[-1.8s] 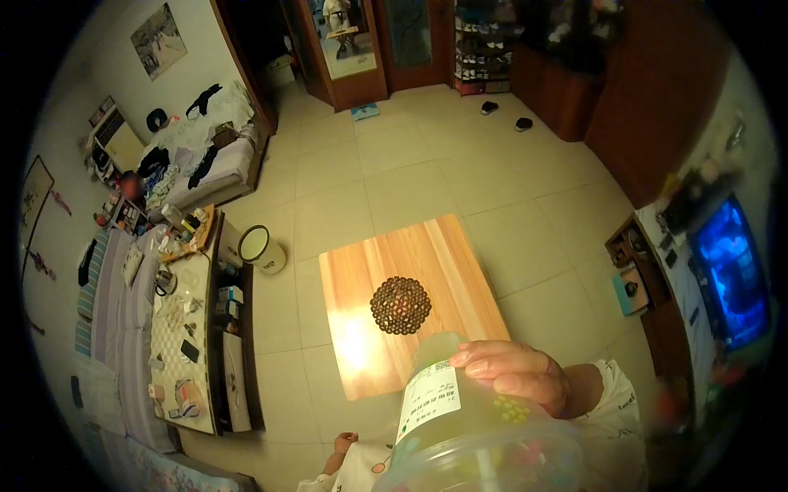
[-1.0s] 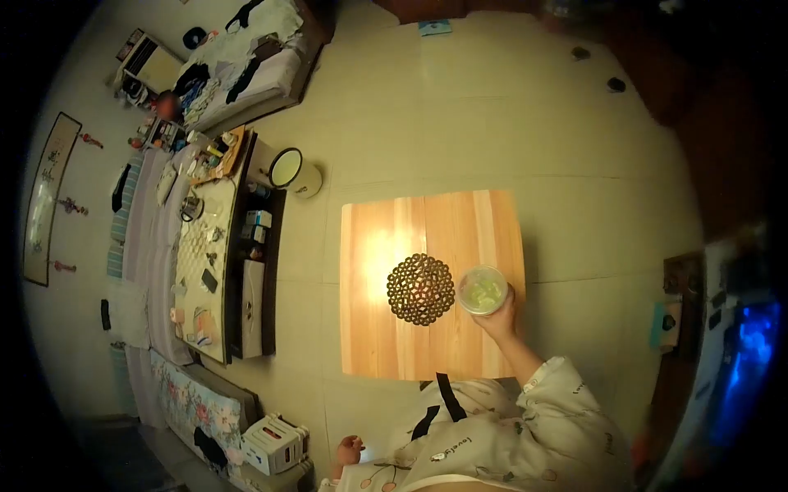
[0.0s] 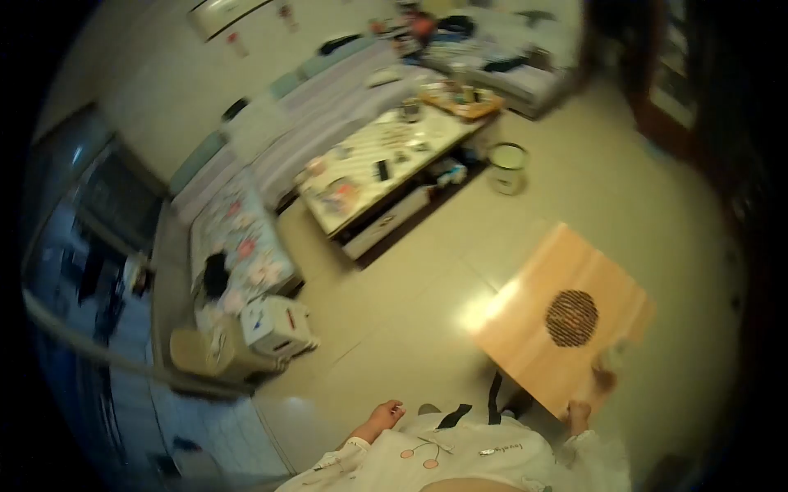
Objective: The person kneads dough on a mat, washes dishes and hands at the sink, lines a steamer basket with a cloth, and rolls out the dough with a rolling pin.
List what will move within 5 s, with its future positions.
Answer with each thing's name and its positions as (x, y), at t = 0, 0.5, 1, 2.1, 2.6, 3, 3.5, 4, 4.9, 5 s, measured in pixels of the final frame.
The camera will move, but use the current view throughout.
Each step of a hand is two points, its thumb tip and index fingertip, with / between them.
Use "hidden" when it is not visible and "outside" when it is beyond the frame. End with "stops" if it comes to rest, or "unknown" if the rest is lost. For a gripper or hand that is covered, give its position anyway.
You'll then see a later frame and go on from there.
left hand: (402, 412)/(399, 405) (312, 479)/(315, 482) (216, 446)/(228, 443) (178, 465)/(182, 467) (131, 424)/(134, 426) (130, 424)/(133, 428) (123, 423)/(124, 425) (115, 417)/(117, 417) (116, 424)/(116, 425) (116, 424)/(116, 424)
right hand: (570, 403)/(568, 409) (372, 340)/(375, 338) (207, 384)/(205, 380) (138, 427)/(142, 428) (138, 403)/(141, 402) (125, 396)/(128, 395) (122, 401)/(124, 401) (115, 400)/(117, 400) (109, 406)/(109, 406) (109, 406)/(109, 406)

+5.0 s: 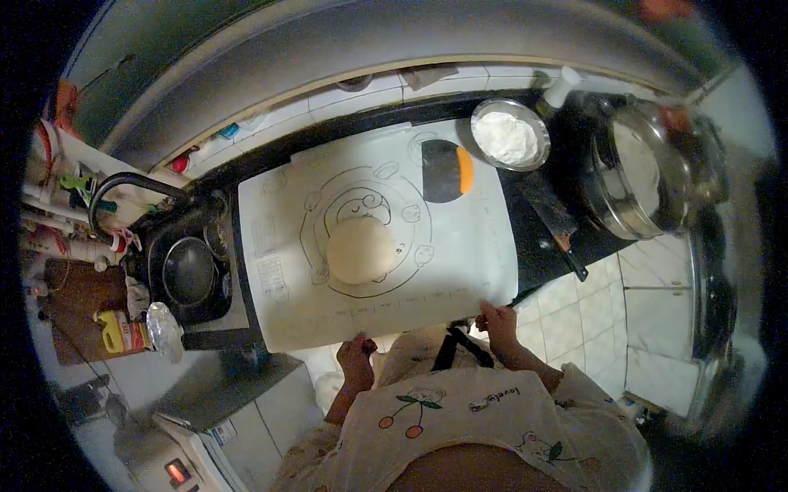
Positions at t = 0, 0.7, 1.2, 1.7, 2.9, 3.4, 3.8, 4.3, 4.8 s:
steel bowl of flour: (510, 135) (510, 135) (510, 135) (510, 135) (445, 200) (443, 184) (450, 175) (471, 221) (527, 282)
left hand: (365, 337)/(365, 345) (389, 351)/(383, 362) (357, 273)/(347, 260) (381, 266)/(374, 254) (385, 287)/(374, 264) (441, 271)/(425, 225) (427, 275)/(423, 245) (426, 233)/(420, 186) (504, 258)/(501, 264)
right hand: (482, 303)/(481, 318) (474, 308)/(485, 322) (452, 181)/(471, 172) (486, 172)/(492, 179) (471, 228)/(471, 227) (461, 221)/(463, 214) (470, 214)/(475, 205) (488, 247)/(488, 262) (541, 302)/(538, 301)

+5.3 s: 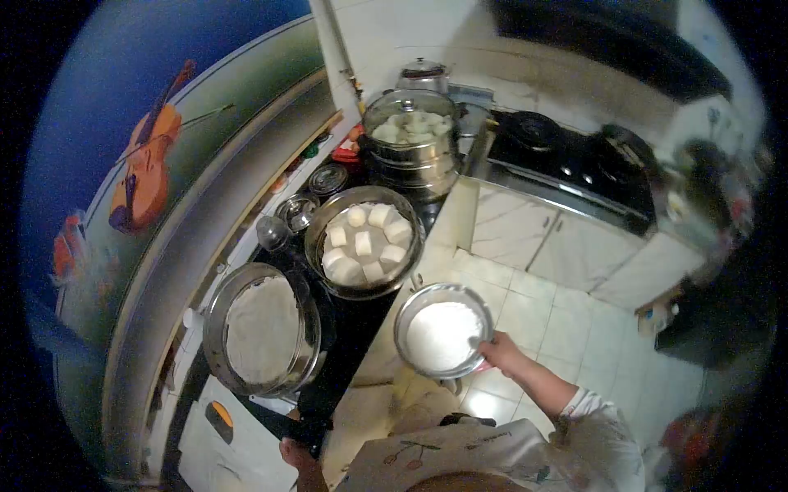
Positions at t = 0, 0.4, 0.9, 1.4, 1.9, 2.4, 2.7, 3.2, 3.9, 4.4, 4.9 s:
ball of white dough: (228, 484) (228, 484) (228, 484) (228, 484) (228, 484) (228, 484) (228, 484) (225, 481) (228, 476) (242, 484) (220, 461)
dough scraper with orange grip: (219, 421) (219, 421) (219, 421) (219, 421) (219, 421) (219, 421) (219, 421) (219, 421) (215, 430) (235, 396) (248, 384)
steel bowl of flour: (443, 330) (399, 195) (319, 169) (313, 163) (310, 174) (310, 174) hidden hidden hidden hidden hidden
left hand: (286, 438)/(290, 436) (309, 406)/(321, 410) (397, 460)/(409, 453) (425, 464)/(439, 458) outside outside outside/(303, 489) outside (220, 484)/(209, 480) outside/(225, 489) (203, 465)/(206, 463)
right hand: (472, 342)/(473, 343) (435, 197)/(434, 205) (333, 171)/(331, 177) (322, 169)/(324, 183) (315, 331)/(317, 339) (341, 463)/(325, 457) (345, 458)/(335, 454) (264, 461)/(269, 457) (211, 432)/(212, 423) (224, 402)/(228, 397) (222, 405)/(214, 392)

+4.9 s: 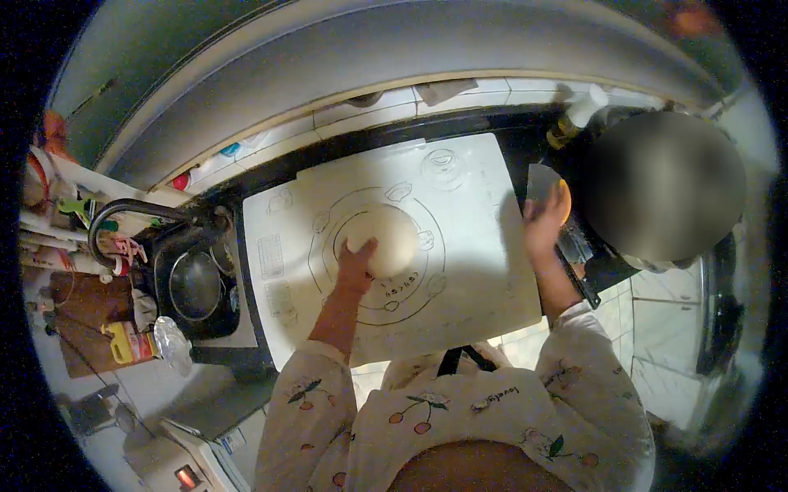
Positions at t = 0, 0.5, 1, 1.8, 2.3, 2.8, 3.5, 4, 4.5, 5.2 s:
ball of white dough: (380, 241) (387, 250) (377, 253) (402, 268) (288, 293) (355, 281) (389, 278) (390, 267) (382, 266) (398, 274)
left hand: (373, 241)/(362, 233) (403, 259)/(384, 229) (389, 265)/(365, 238) (393, 279)/(388, 246) (279, 291)/(264, 281) (343, 290)/(324, 275) (409, 279)/(401, 250) (411, 271)/(396, 234) (408, 299)/(381, 250) (398, 255)/(404, 227)
right hand: (533, 199)/(555, 182) (382, 256)/(380, 226) (380, 254)/(378, 223) (460, 285)/(465, 250) (413, 304)/(423, 262) (407, 237)/(413, 213) (357, 289)/(347, 246) (353, 251)/(355, 209) (378, 275)/(383, 236) (376, 308)/(377, 269)

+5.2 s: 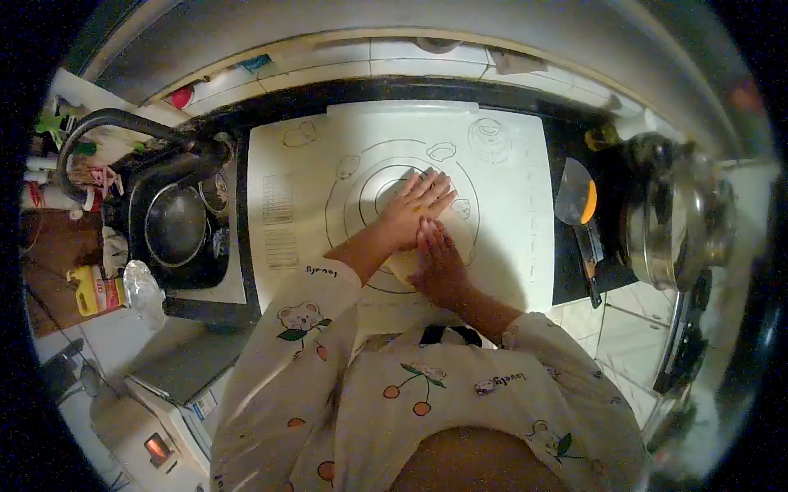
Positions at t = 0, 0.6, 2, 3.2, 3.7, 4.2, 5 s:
ball of white dough: (428, 240) (429, 244) (421, 237) (416, 244) (426, 242) (438, 245) (445, 248)
left hand: (437, 220)/(451, 192) (434, 202)/(431, 163) (432, 253)/(407, 213) (260, 266)/(248, 266) (454, 253)/(436, 209) (451, 256)/(438, 211) (465, 264)/(453, 225)
right hand: (408, 276)/(419, 232) (417, 301)/(407, 268) (428, 245)/(442, 206) (450, 226)/(465, 201) (430, 240)/(436, 208) (452, 258)/(460, 224) (621, 325)/(621, 313)

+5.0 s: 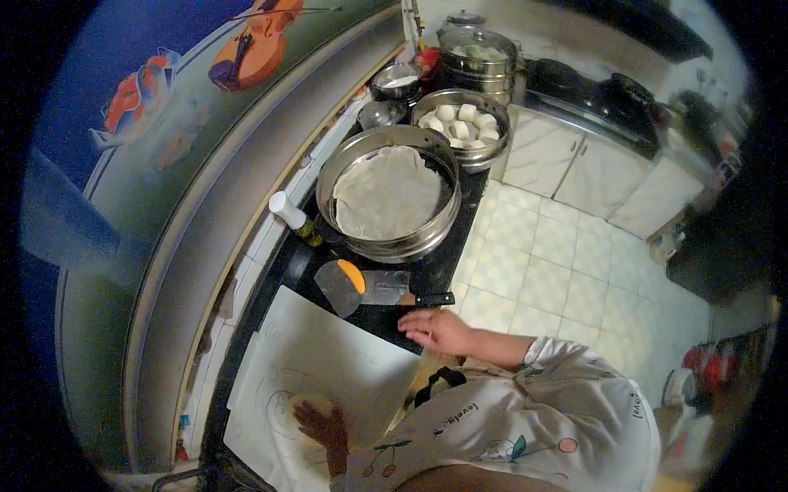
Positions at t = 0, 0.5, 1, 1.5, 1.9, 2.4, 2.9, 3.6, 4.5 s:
right hand: (411, 337)/(403, 330) (416, 162)/(418, 160) (423, 158)/(424, 151) (499, 285)/(501, 277) (591, 390)/(596, 388) (636, 346)/(637, 346) (671, 310)/(668, 314) (722, 258)/(720, 259) (709, 262)/(708, 261)

